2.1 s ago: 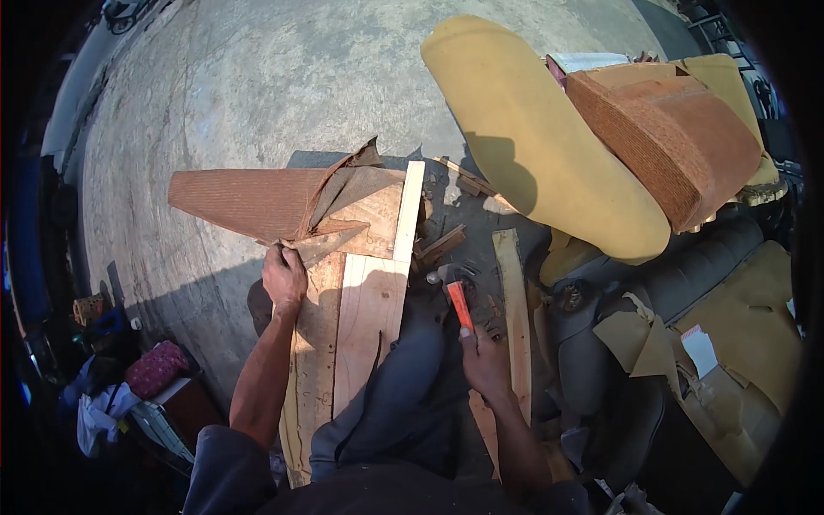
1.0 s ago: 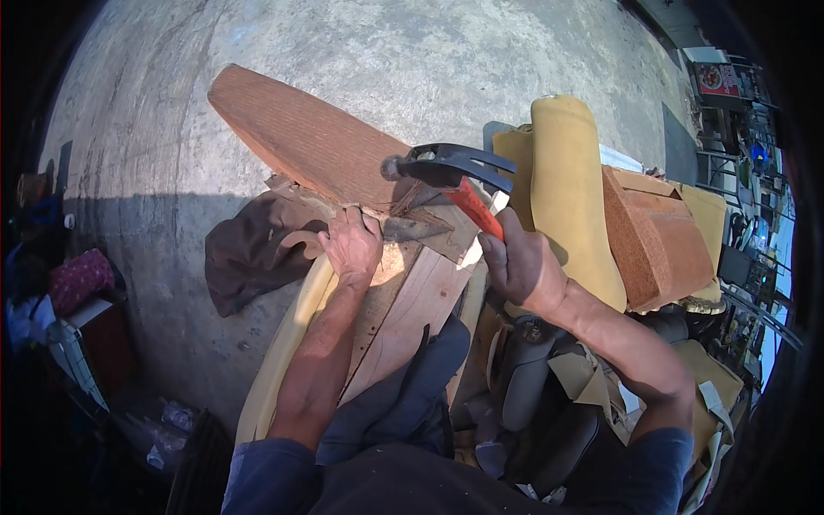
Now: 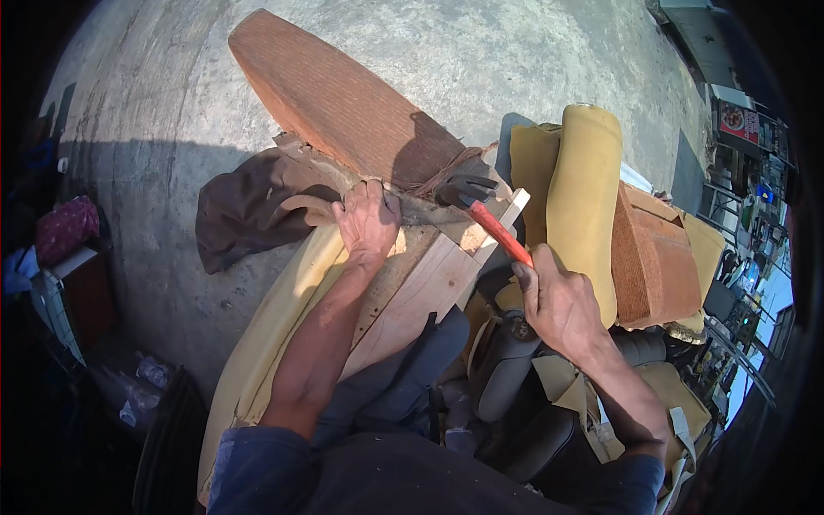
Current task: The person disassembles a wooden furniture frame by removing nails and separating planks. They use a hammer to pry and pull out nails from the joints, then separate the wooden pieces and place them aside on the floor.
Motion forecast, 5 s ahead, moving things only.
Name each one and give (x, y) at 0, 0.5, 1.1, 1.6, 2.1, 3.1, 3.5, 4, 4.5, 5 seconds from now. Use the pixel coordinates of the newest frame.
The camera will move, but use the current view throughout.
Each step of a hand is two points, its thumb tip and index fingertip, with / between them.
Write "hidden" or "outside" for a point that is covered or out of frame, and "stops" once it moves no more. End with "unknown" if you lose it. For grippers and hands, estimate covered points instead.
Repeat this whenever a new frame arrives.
claw hammer with orange handle: (496, 229) (511, 277) (506, 255) (519, 252) (513, 279) (488, 276) (478, 277) (481, 254) (489, 264) (499, 266)
left hand: (387, 200)/(377, 196) (395, 199)/(386, 196) (393, 200)/(382, 196) (382, 190)/(374, 189) (372, 188)/(362, 188) (353, 178)/(338, 183) (508, 187)/(487, 161) (512, 189)/(481, 173) (508, 187)/(483, 167) (510, 190)/(482, 174)
right hand: (515, 281)/(530, 283) (529, 294)/(545, 287) (521, 273)/(541, 273) (518, 273)/(535, 276) (520, 308)/(523, 299) (494, 314)/(504, 302) (533, 318)/(515, 317) (545, 272)/(533, 266) (540, 295)/(535, 296) (555, 292)/(545, 300)

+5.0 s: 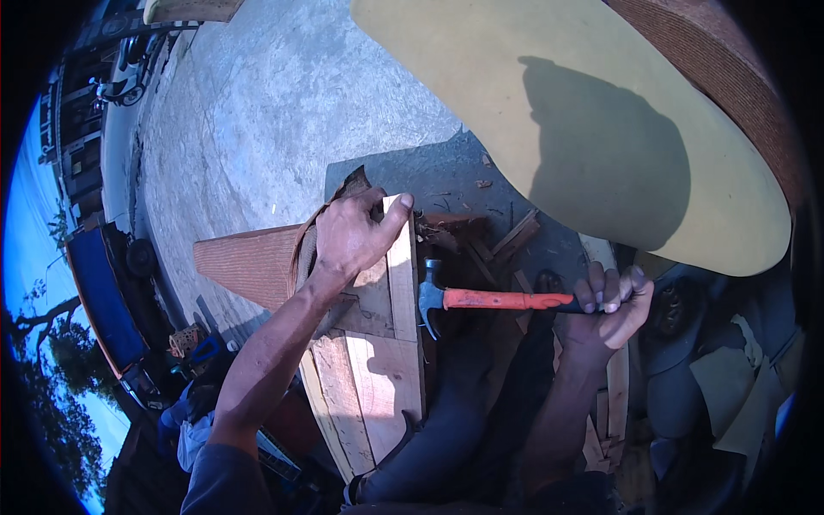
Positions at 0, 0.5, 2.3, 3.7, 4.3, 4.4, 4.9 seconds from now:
claw hammer with orange handle: (493, 300) (487, 289) (507, 319) (559, 356) (527, 446) (520, 451) (592, 435)
small bunch of old nails: hidden hidden hidden hidden hidden (512, 463) (498, 485)
left hand: (408, 199)/(383, 206) (389, 184)/(383, 208) (430, 199)/(403, 194) (427, 191)/(397, 181) (498, 428)/(500, 421) (506, 455)/(504, 449) (476, 460)/(487, 481)
right hand: (641, 270)/(627, 297) (635, 251)/(624, 279) (593, 292)/(606, 313) (562, 409)/(562, 422) (541, 483)/(558, 478) (540, 480)/(558, 476) (521, 488)/(543, 473)

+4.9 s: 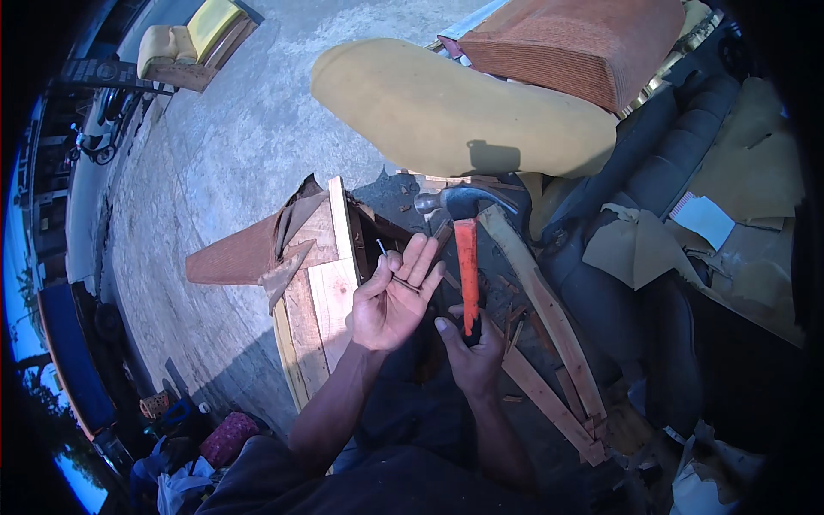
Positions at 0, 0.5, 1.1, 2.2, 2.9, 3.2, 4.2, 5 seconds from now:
claw hammer with orange handle: (467, 257) (442, 265) (451, 260) (446, 230) (420, 252) (426, 271) (392, 284) (501, 274)
long steel nail: (381, 248) (421, 269) (418, 269) (373, 271) (365, 234) (362, 242) (360, 249) (362, 255)
small bunch of old nails: (406, 283) (432, 300) (427, 299) (411, 273) hidden hidden hidden hidden
left hand: (382, 259)/(392, 269) (413, 278)/(434, 274) (409, 276)/(423, 278) (365, 275)/(373, 268) (360, 240)/(362, 238) (355, 246)/(356, 244) (355, 255)/(359, 253) (347, 192)/(323, 192)
right hand: (441, 322)/(456, 310) (446, 319)/(452, 313) (447, 318)/(451, 308) (413, 285)/(414, 287) (404, 296)/(403, 299) (419, 315)/(417, 312) (397, 318)/(396, 318) (453, 308)/(437, 306)

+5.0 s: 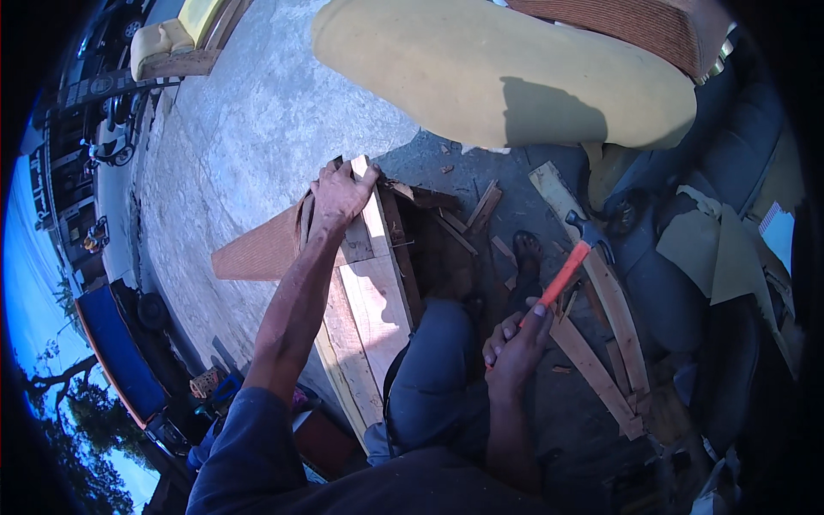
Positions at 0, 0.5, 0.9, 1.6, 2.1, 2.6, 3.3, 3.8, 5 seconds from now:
claw hammer with orange handle: (566, 272) (441, 285) (460, 289) (498, 281) (473, 285) (495, 281) (533, 297) (438, 291) (437, 295)
left hand: (377, 168)/(349, 169) (378, 169)/(358, 172) (378, 173)/(359, 173) (379, 171)/(362, 171) (380, 169)/(363, 166) (380, 175)/(362, 171) (381, 172)/(363, 167) (378, 171)/(361, 168) (383, 174)/(367, 171)
right hand: (510, 311)/(491, 308) (468, 324)/(457, 329) (481, 324)/(466, 330) (508, 324)/(490, 327) (480, 328)/(467, 331) (484, 328)/(470, 329) (474, 330)/(462, 334) (451, 333)/(448, 340) (449, 332)/(444, 340)

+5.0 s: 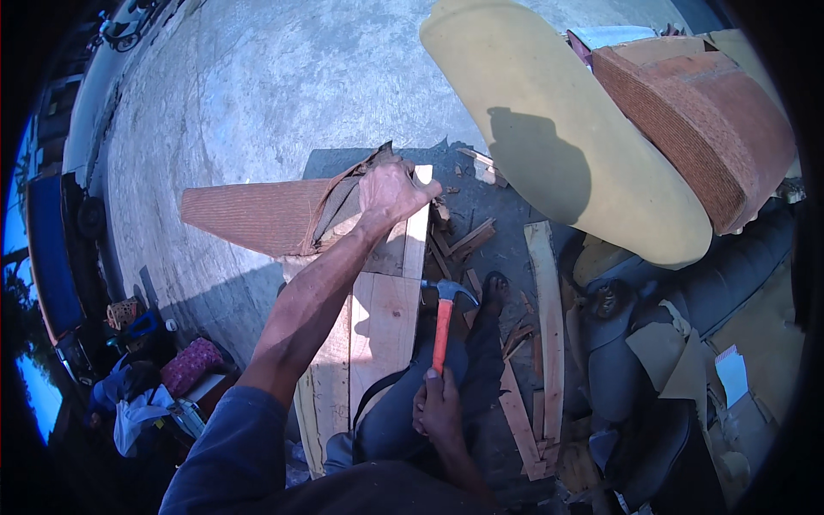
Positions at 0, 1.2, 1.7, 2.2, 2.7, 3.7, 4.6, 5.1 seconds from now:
claw hammer with orange handle: (443, 328) (441, 331) (467, 340) (516, 351) (506, 348) (507, 444) (476, 442) (459, 440)
small bunch of old nails: hidden hidden hidden (426, 209) (407, 240) hidden hidden hidden
left hand: (433, 190)/(410, 176) (434, 189)/(411, 178) (381, 144)/(393, 150) (411, 200)/(432, 174) (395, 222)/(404, 216) (476, 362)/(480, 361) (525, 345)/(525, 344) (523, 241)/(521, 239)
right hand: (447, 367)/(437, 373) (442, 366)/(433, 374) (461, 378)/(454, 385) (493, 381)/(492, 384) (484, 379)/(485, 383) (492, 448)/(486, 452) (510, 486)/(509, 482) (528, 432)/(529, 432)

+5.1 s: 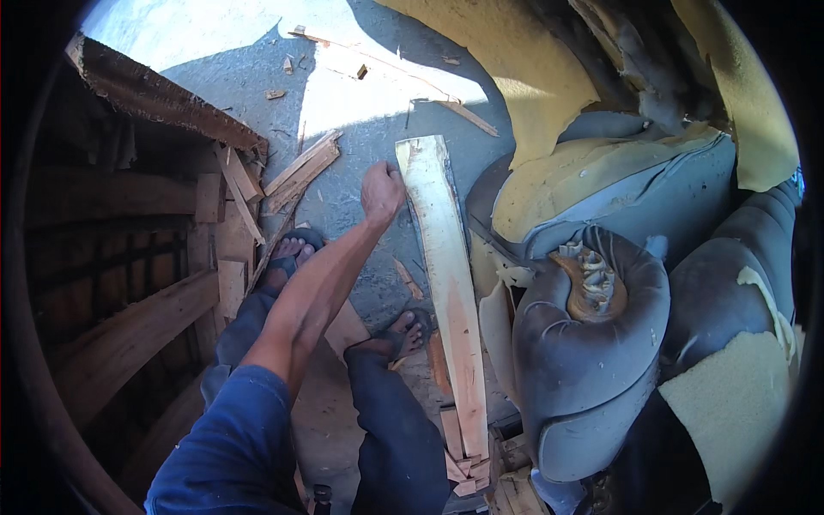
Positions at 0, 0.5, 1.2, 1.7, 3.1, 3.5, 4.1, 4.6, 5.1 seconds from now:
claw hammer with orange handle: (322, 502) (325, 502) (343, 503) hidden hidden hidden hidden (57, 108) hidden
left hand: (396, 174)/(393, 173) (396, 147)/(387, 149) unknown
right hand: (431, 490)/(435, 483) (436, 447)/(442, 438) outside unknown

